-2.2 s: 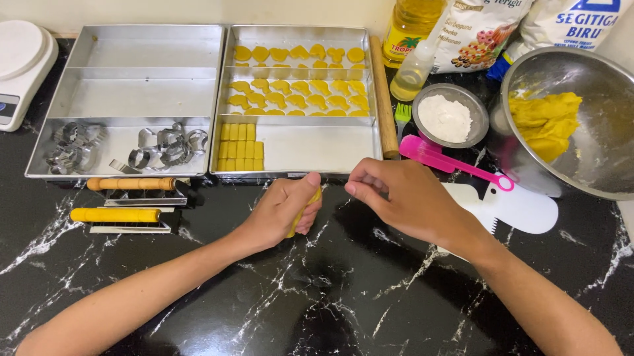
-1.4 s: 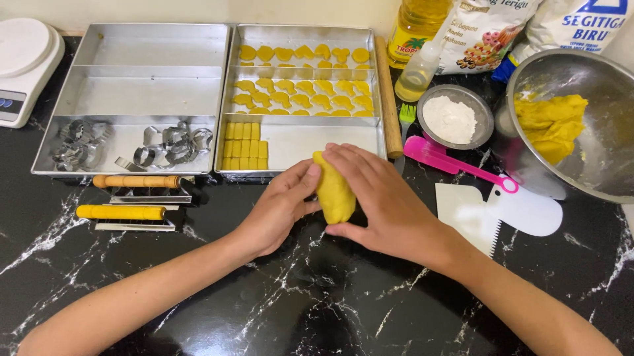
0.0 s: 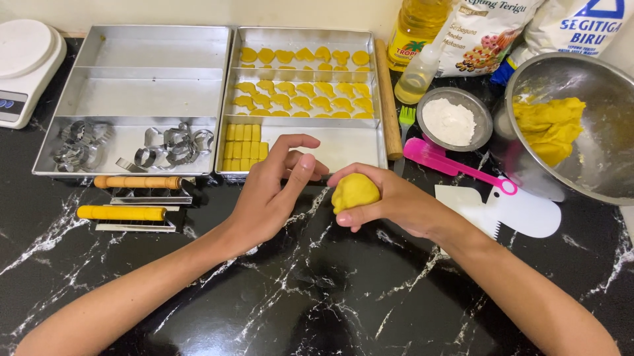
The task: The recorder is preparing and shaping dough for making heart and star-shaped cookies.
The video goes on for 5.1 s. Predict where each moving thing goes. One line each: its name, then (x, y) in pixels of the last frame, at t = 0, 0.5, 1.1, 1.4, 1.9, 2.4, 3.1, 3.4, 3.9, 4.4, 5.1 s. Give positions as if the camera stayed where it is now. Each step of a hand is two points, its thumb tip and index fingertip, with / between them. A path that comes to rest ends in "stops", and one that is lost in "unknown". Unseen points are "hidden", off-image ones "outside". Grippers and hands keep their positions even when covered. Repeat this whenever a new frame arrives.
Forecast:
small lump of yellow dough: (355, 195) (386, 191) (359, 175) (312, 188) (296, 206) (299, 205) (294, 200) (321, 196) (344, 199) (363, 198) (384, 213)
left hand: (311, 160)/(316, 145) (310, 160)/(321, 158) (337, 197)/(334, 167) (304, 163)/(320, 155) (317, 176)/(315, 200) (321, 177)/(317, 196) (294, 149)/(306, 179) (301, 160)/(325, 171) (341, 211)/(343, 170) (330, 189)/(326, 155) (324, 187)/(328, 163)
right hand: (341, 219)/(330, 190) (386, 137)/(372, 186) (398, 130)/(349, 147) (384, 172)/(325, 171) (381, 150)/(349, 176) (376, 153)/(349, 178) (342, 189)/(342, 181) (324, 234)/(318, 171) (340, 220)/(330, 167) (345, 213)/(360, 188) (352, 181)/(370, 208)

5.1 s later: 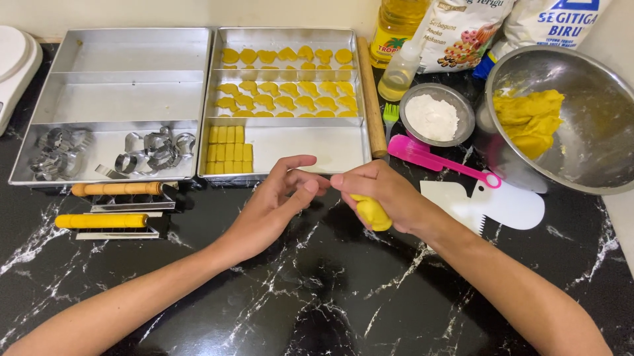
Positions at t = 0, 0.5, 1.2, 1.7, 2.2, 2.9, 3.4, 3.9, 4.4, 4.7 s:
small lump of yellow dough: (371, 211) (347, 176) (282, 195) (278, 196) (320, 193) (341, 204) (364, 194) (365, 198) (303, 192) (291, 201)
left hand: (310, 186)/(315, 162) (333, 211)/(322, 162) (301, 170)/(307, 186) (308, 176)/(298, 200) (293, 167)/(324, 171) (292, 168)/(305, 162) (294, 166)/(306, 163) (307, 180)/(317, 179) (328, 202)/(313, 166) (300, 171)/(307, 179)
right hand: (339, 179)/(358, 206) (377, 136)/(340, 154) (377, 145)/(333, 162) (377, 138)/(326, 176) (317, 227)/(308, 152) (330, 214)/(337, 190) (353, 153)/(349, 185) (342, 166)/(352, 189) (361, 162)/(309, 175) (369, 146)/(334, 162)

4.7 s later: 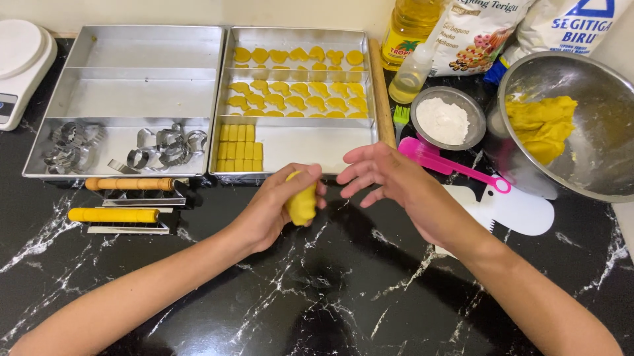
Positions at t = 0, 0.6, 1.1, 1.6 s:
small lump of yellow dough: (301, 200) (293, 213) (311, 166) (322, 184)
left hand: (312, 170)/(317, 179) (326, 184)/(317, 209) (302, 161)/(309, 149) (329, 189)/(322, 169)
right hand: (384, 147)/(346, 162) (367, 158)/(340, 179) (360, 173)/(322, 170) (353, 182)/(324, 175)

